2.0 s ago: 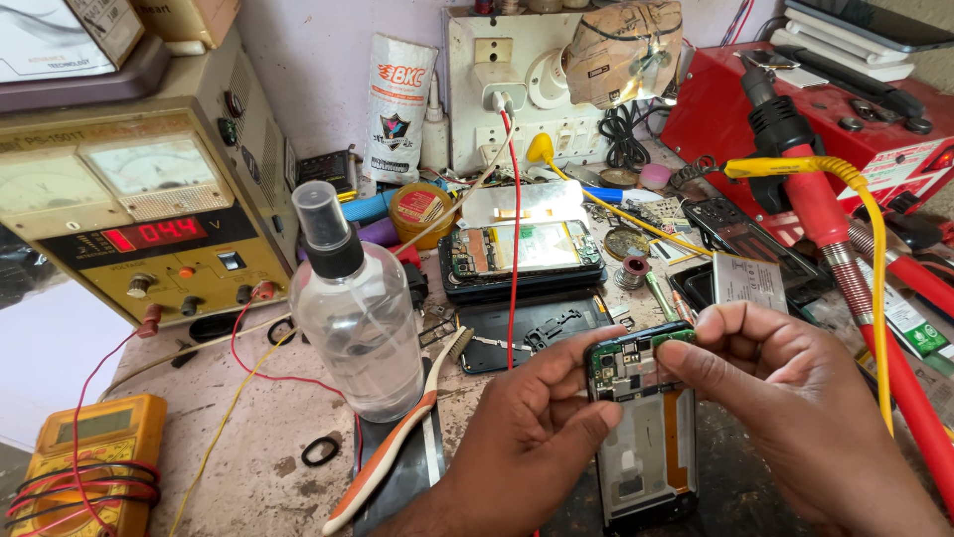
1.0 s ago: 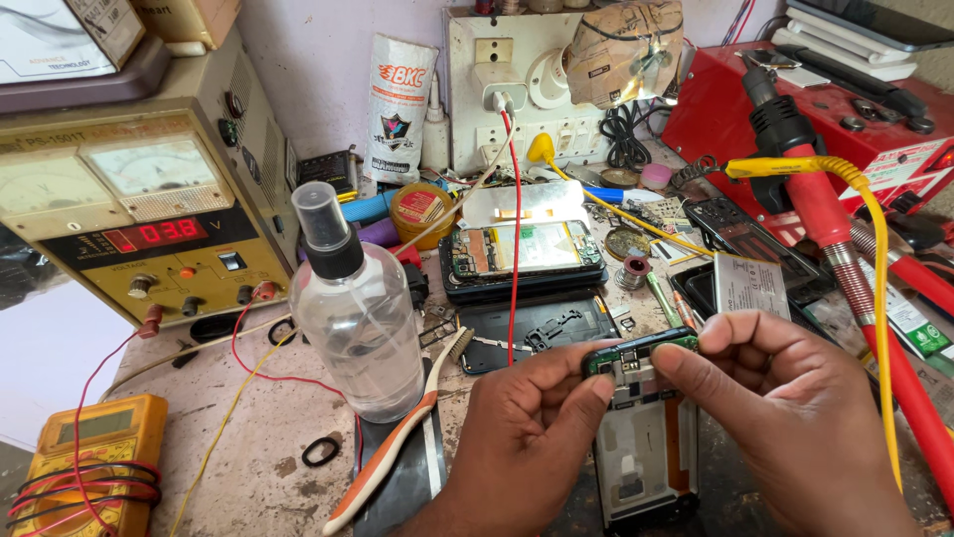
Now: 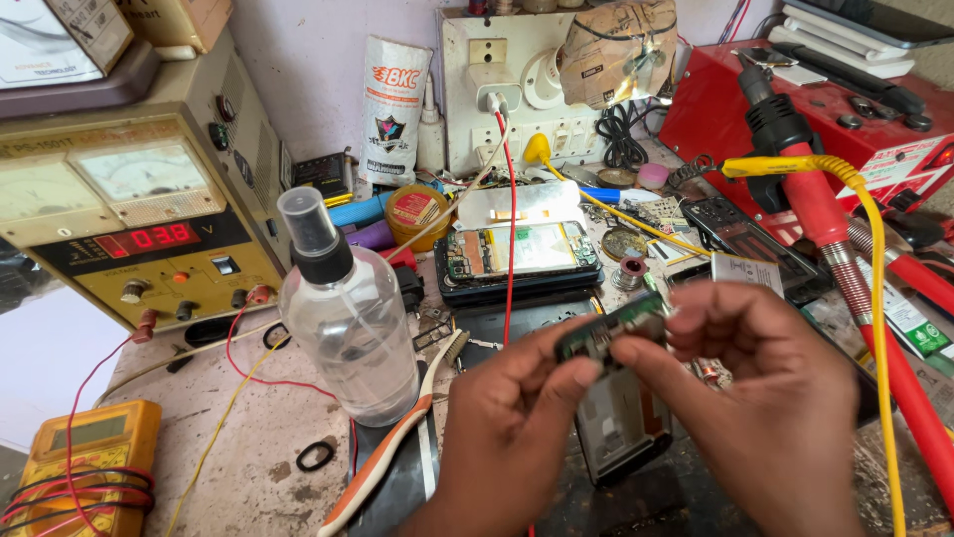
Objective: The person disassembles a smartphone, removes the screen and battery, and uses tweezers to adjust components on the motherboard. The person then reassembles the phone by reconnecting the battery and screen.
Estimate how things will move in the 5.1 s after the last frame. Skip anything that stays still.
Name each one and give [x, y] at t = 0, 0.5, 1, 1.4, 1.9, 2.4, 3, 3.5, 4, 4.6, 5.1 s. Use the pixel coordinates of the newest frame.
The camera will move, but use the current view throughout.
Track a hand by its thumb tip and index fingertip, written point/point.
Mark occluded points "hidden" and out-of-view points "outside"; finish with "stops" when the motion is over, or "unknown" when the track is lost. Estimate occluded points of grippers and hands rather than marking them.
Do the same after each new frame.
opened smartphone with exposed motherboard: [617, 391] [609, 357] [640, 378] [645, 380] [634, 364] [601, 387] [597, 386] [597, 386] [594, 380] stops
metal tweezers: hidden hidden hidden hidden hidden hidden hidden hidden [754, 388] [746, 372] [808, 331]
left hand: [590, 371]/[599, 330] [575, 299]/[589, 275] [612, 320]/[613, 277] [621, 330]/[624, 280] [593, 322]/[593, 270] [578, 309]/[588, 264] [622, 351]/[573, 253] [625, 347]/[588, 259] [619, 342]/[595, 288] stops
right hand: [634, 356]/[672, 301] [613, 314]/[636, 250] [652, 279]/[644, 276] [657, 271]/[660, 287] [675, 271]/[657, 271] [675, 314]/[654, 290] [666, 318]/[650, 296] [663, 317]/[652, 298] [706, 310]/[707, 298] [761, 416]/[783, 408] [797, 382]/[811, 361]

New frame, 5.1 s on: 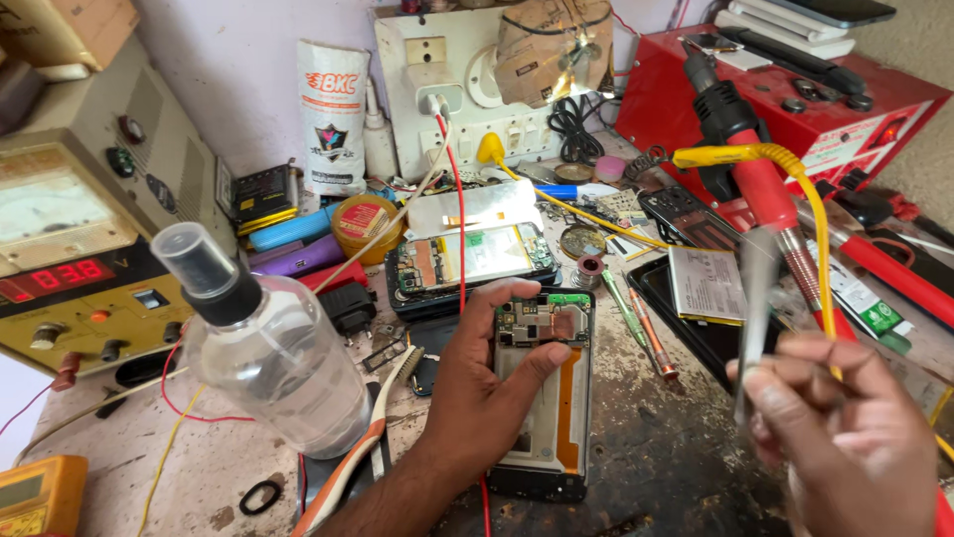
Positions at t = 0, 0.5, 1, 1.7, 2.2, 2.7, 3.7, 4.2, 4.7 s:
opened smartphone with exposed motherboard: [546, 394] [550, 395] [554, 400] [553, 397] [546, 397] [557, 405] [556, 414] [554, 419] [554, 425]
metal tweezers: [754, 325] [750, 375] [720, 391] [739, 308] [684, 317] [641, 320] [627, 338] [624, 340] [627, 347]
left hand: [564, 353]/[539, 297] [566, 357]/[539, 303] [574, 360]/[547, 307] [573, 358]/[542, 287] [569, 358]/[536, 276] [578, 367]/[539, 270] [530, 334]/[532, 282] [516, 327]/[548, 292] [524, 318]/[548, 305]
right hand: [749, 377]/[761, 353] [676, 362]/[685, 336] [684, 380]/[661, 350] [697, 342]/[712, 329] [646, 368]/[650, 346] [593, 362]/[595, 292] [593, 380]/[602, 303] [596, 385]/[600, 308] [596, 386]/[600, 312]

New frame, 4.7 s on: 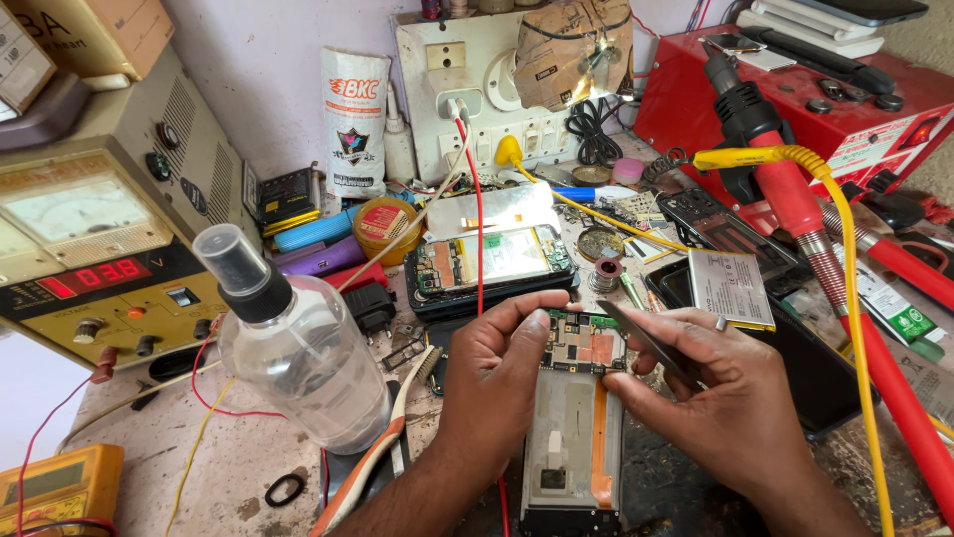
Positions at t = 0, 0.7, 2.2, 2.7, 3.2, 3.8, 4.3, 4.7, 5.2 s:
metal tweezers: [650, 346] [649, 344] [670, 348] [663, 345] [664, 354] [665, 359] [665, 368] [684, 341] [691, 321]
left hand: [545, 316]/[570, 304] [542, 317]/[570, 309] [563, 340]/[567, 280] [561, 337]/[583, 300] [565, 340]/[585, 299] [575, 346]/[589, 299] [571, 339]/[589, 298] [598, 348]/[580, 310] [608, 354]/[587, 312]
right hand: [617, 384]/[622, 311] [617, 387]/[624, 327] [635, 382]/[648, 316] [630, 386]/[646, 319] [631, 400]/[648, 331] [631, 394]/[647, 327] [634, 391]/[642, 327] [654, 370]/[640, 317] [655, 363]/[631, 331]

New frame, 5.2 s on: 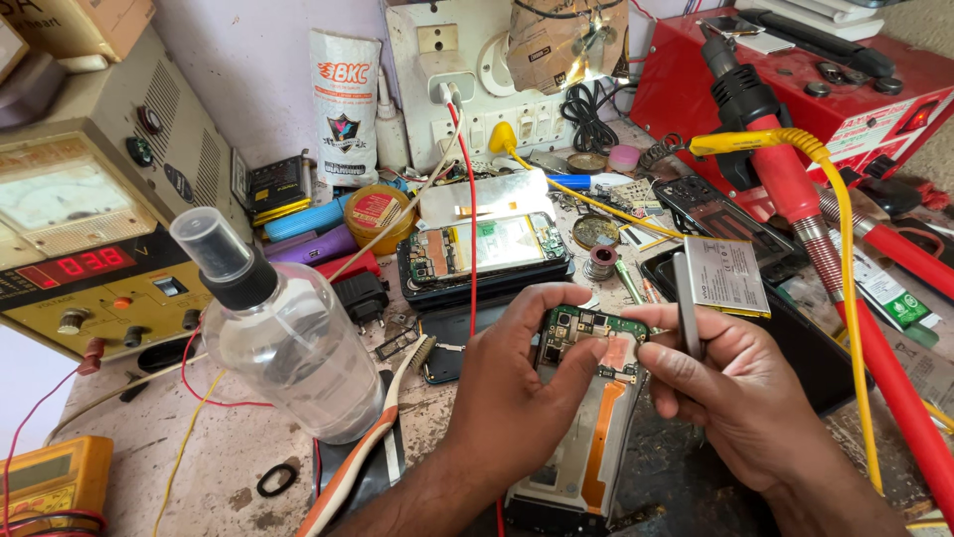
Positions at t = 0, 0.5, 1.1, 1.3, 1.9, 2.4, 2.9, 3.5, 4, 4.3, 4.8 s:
opened smartphone with exposed motherboard: [581, 419] [578, 416] [573, 401] [580, 410] [578, 410] [574, 410] [564, 394] [584, 413] [581, 412] [580, 409] [572, 406]
metal tweezers: [687, 310] [709, 310] [675, 343] [689, 334] [739, 309] [759, 306] [696, 343] [737, 324] [746, 360] [732, 359] [712, 362]
left hand: [602, 343]/[582, 302] [598, 356]/[577, 306] [587, 335]/[556, 286] [599, 341]/[568, 289] [599, 349]/[565, 300] [600, 350]/[581, 324] [579, 328]/[560, 303] [604, 350]/[590, 328] [608, 351]/[589, 327] [608, 351]/[593, 327] [606, 352]/[593, 347]
right hand: [651, 353]/[627, 321] [667, 336]/[638, 316] [641, 403]/[623, 347] [651, 390]/[635, 354] [730, 320]/[685, 321] [729, 326]/[729, 306] [625, 412]/[639, 355] [654, 378]/[648, 353] [649, 386]/[648, 349] [645, 383]/[640, 349] [637, 383]/[636, 342]

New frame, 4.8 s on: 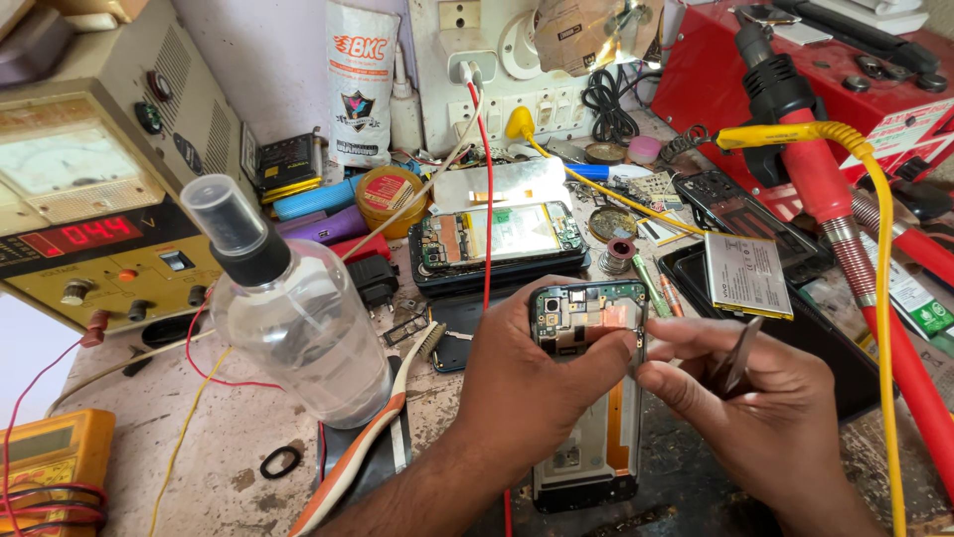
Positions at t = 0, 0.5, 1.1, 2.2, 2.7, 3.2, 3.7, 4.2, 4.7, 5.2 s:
metal tweezers: [736, 357] [743, 377] [752, 399] [777, 310] [783, 311] [783, 306] [783, 313] [785, 319] [775, 318] [773, 315]
left hand: [630, 341]/[616, 335] [636, 341]/[624, 327] [642, 345]/[631, 335] [653, 354]/[639, 343] stops
right hand: [655, 375]/[656, 333] [658, 383]/[662, 342] [663, 389]/[665, 357] [678, 354]/[677, 337] [677, 357]/[677, 337] [683, 351]/[680, 337] [672, 353]/[676, 337] stops

